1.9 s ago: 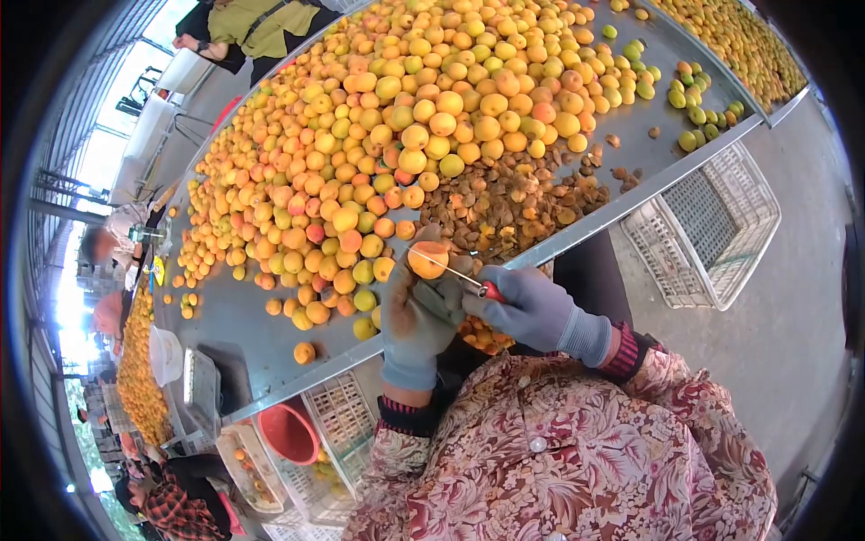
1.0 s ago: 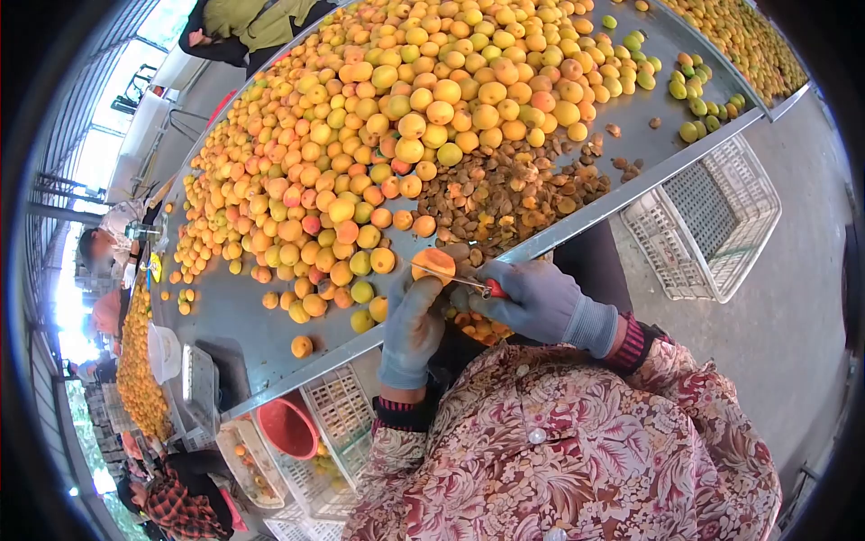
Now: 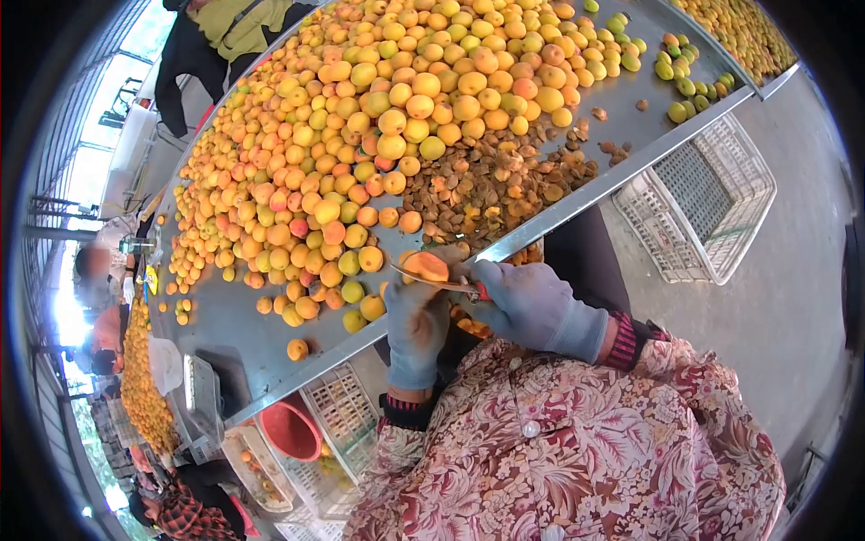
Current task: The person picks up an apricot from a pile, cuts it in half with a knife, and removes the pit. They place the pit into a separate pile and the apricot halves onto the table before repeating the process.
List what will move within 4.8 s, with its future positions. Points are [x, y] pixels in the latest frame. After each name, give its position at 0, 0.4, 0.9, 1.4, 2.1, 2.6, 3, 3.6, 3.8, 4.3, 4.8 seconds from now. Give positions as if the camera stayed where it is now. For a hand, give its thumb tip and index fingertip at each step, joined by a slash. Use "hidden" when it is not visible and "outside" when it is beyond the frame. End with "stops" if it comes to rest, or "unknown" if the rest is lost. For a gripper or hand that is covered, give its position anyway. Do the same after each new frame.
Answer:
curved knife with red handle: [464, 288] [473, 289] [474, 282] [479, 275] [479, 267] [495, 218] [519, 192] [463, 210] [466, 211] [451, 210] [453, 232]
orange apricot with red blush: [426, 269] [444, 274] [432, 265] [439, 254] [442, 255] [417, 252] [416, 251] [429, 254] [436, 252] hidden hidden
left hand: [429, 284]/[446, 255] [442, 281]/[453, 261] [400, 270]/[456, 240] [447, 268]/[458, 246] [438, 254]/[447, 243] [388, 259]/[427, 228] [419, 275]/[416, 222] [402, 250]/[421, 220] [404, 246]/[424, 222] [429, 235]/[434, 221] [448, 239]/[446, 234]
right hand: [471, 309]/[488, 282] [479, 311]/[495, 285] [480, 302]/[499, 281] [488, 298]/[501, 277] [484, 289]/[501, 268] [486, 239]/[493, 246] [494, 219]/[489, 227] [444, 230]/[443, 243] [446, 229]/[442, 240] [440, 228]/[449, 233] [446, 245]/[452, 232]

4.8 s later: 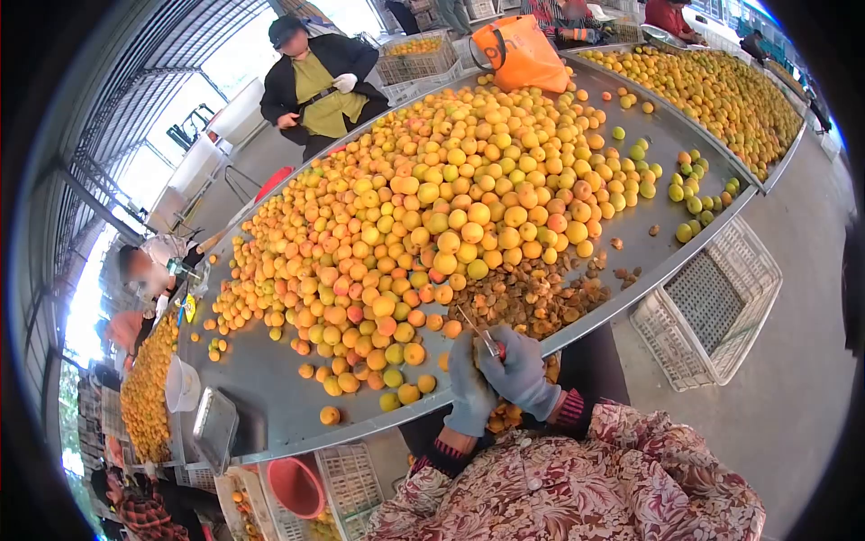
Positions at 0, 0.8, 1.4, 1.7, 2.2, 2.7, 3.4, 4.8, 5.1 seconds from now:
curved knife with red handle: [488, 339] [506, 315] [513, 322] [518, 321] [522, 309] [545, 271] [517, 295] [482, 345] [530, 306]
orange apricot with red blush: hidden [482, 349] [474, 341] [481, 342] [455, 335] [485, 360] [489, 365] [472, 358] [504, 404]
left hand: [483, 345]/[482, 341] [472, 339]/[465, 327] [478, 343]/[465, 320] [483, 348]/[473, 319] [443, 344]/[464, 320] [462, 348]/[497, 348] [466, 337]/[491, 332] [465, 343]/[479, 331] [506, 406]/[512, 384]
right hand: [482, 348]/[487, 340] [484, 328]/[478, 338] [494, 324]/[490, 326] [494, 325]/[491, 327] [498, 312]/[494, 307] [517, 271]/[488, 263] [484, 296]/[471, 289] [479, 357]/[484, 343] [517, 318]/[515, 312]

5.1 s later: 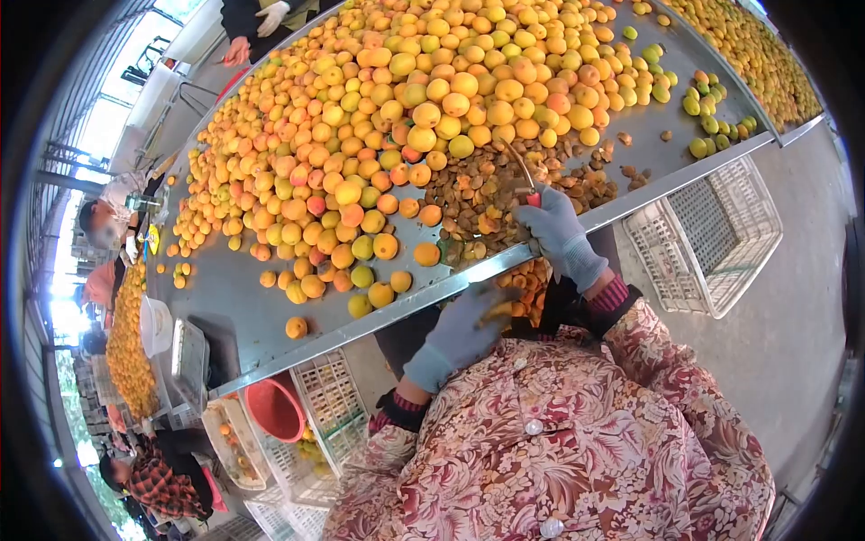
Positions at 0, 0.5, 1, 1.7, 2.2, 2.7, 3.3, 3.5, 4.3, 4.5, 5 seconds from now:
curved knife with red handle: [531, 191] [547, 187] [506, 242] [492, 273] [492, 277] [490, 264] [494, 256] [500, 255] [502, 255] [502, 254] [499, 246]
orange apricot: [401, 281] [410, 261] [423, 232] [429, 241] [438, 254] [452, 233] [467, 229] [472, 229] [475, 224] [474, 227] [486, 217]
left hand: [500, 313]/[507, 286] [426, 256]/[417, 230] [434, 254]/[419, 197] [444, 260]/[421, 219] [452, 266]/[434, 233] [446, 238]/[454, 224] [454, 231]/[480, 218] [474, 248]/[476, 226] [492, 246]/[490, 228] [478, 241]/[485, 232] [480, 229]/[491, 211]
right hand: [516, 205]/[512, 198] [526, 198]/[525, 205] [499, 255]/[493, 273] [491, 299]/[487, 292] [485, 305]/[502, 300] [481, 288]/[502, 289] [481, 274]/[501, 272] [489, 277]/[501, 275] [494, 278]/[507, 275] [495, 279]/[509, 281] [490, 268]/[507, 261]

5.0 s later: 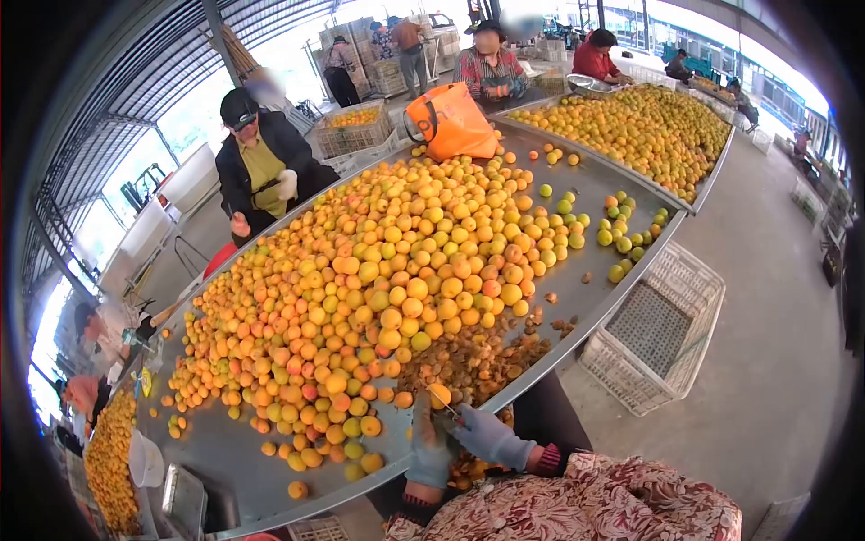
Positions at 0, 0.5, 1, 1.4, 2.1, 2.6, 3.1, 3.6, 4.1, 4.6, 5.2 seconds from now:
curved knife with red handle: [456, 414] [459, 380] [446, 385] [444, 386] [450, 348] [463, 381] [485, 346] [477, 358] [476, 356] [441, 410] [477, 371]
orange apricot: [438, 396] [412, 406] [432, 413] [431, 412] [406, 410] [409, 434] [425, 423] [444, 423] [441, 409] [428, 415] hidden
left hand: [436, 405]/[444, 390] [394, 407]/[423, 400] [438, 426]/[417, 402] [440, 406]/[423, 398] [400, 394]/[425, 395] [403, 425]/[422, 426] [412, 412]/[432, 404] [448, 421]/[448, 416] [428, 396]/[446, 401] [420, 402]/[433, 402] [419, 432]/[405, 428]
right hand: [451, 431]/[464, 424] [442, 391]/[444, 405] [435, 393]/[429, 404] [430, 391]/[436, 409] [435, 374]/[427, 367] [449, 395]/[448, 410] [470, 346]/[444, 353] [455, 348]/[434, 350] [477, 327]/[459, 332] [434, 419]/[435, 413] [465, 388]/[464, 381]

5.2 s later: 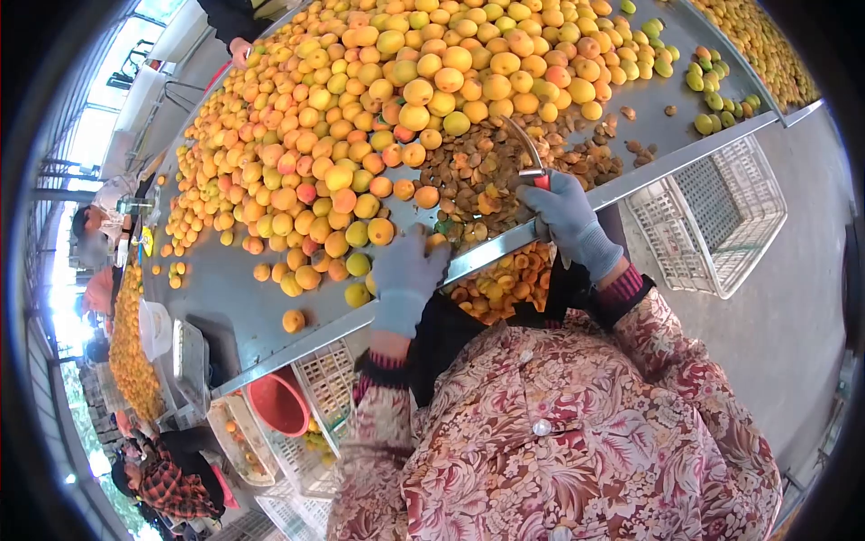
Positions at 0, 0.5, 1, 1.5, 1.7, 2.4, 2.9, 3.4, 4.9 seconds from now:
curved knife with red handle: [538, 173] [535, 222] [518, 268] [521, 277] [521, 277] [514, 282] [520, 278] [512, 281] [500, 250]
yellow-orange apricot: [435, 243] [439, 236] [446, 242] [439, 245] [442, 249] [439, 263] [428, 251] [436, 248] [474, 218]
left hand: [445, 246]/[425, 238] [452, 252]/[435, 215] [453, 260]/[445, 217] [445, 262]/[435, 224] [446, 265]/[442, 230] [420, 272]/[446, 231] [404, 262]/[422, 215] [425, 262]/[426, 214] [461, 230]/[475, 201]
right hand: [519, 192]/[516, 184] [515, 238]/[514, 245] [509, 291]/[520, 274] [525, 297]/[544, 278] [535, 291]/[552, 271] [530, 298]/[538, 272] [510, 310]/[521, 297] [511, 308]/[531, 298] [491, 270]/[511, 266]

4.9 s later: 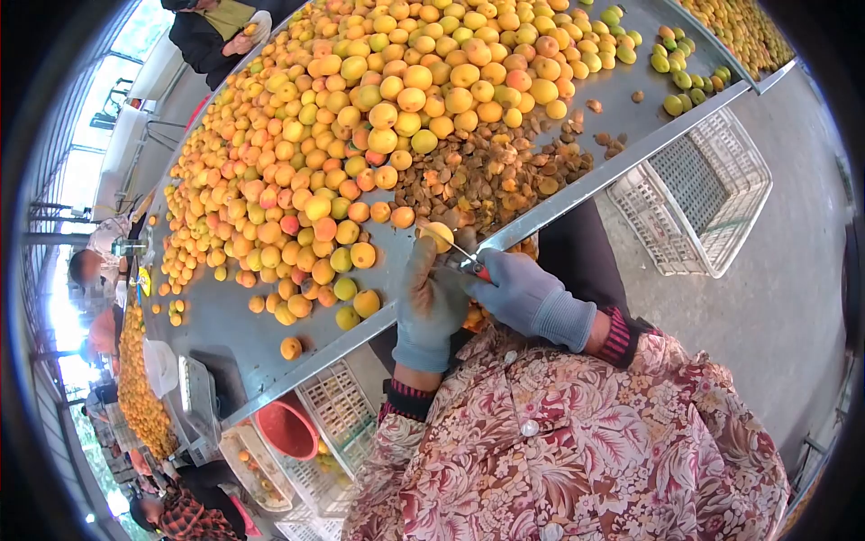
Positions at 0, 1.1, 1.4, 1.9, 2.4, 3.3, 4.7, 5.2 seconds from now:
curved knife with red handle: [472, 262] [475, 262] [482, 218] [481, 204] [483, 192] [491, 172] [465, 196] [526, 111]
yellow-orange apricot: [437, 237] [427, 231] [451, 242] [464, 241] [452, 238] [431, 235] [429, 227] [432, 250]
left hand: [427, 249]/[439, 220] [419, 228]/[454, 220] [444, 241]/[457, 239] [479, 244]/[451, 230] [484, 239]/[453, 237] [410, 217]/[439, 215] [421, 231]/[432, 204] [420, 259]/[436, 215]
right hand: [464, 283]/[485, 276] [469, 280]/[488, 274] [459, 226]/[461, 240] [464, 216]/[466, 243] [453, 200]/[455, 218] [474, 179]/[457, 218] [443, 212]/[444, 212] [501, 100]/[443, 106]

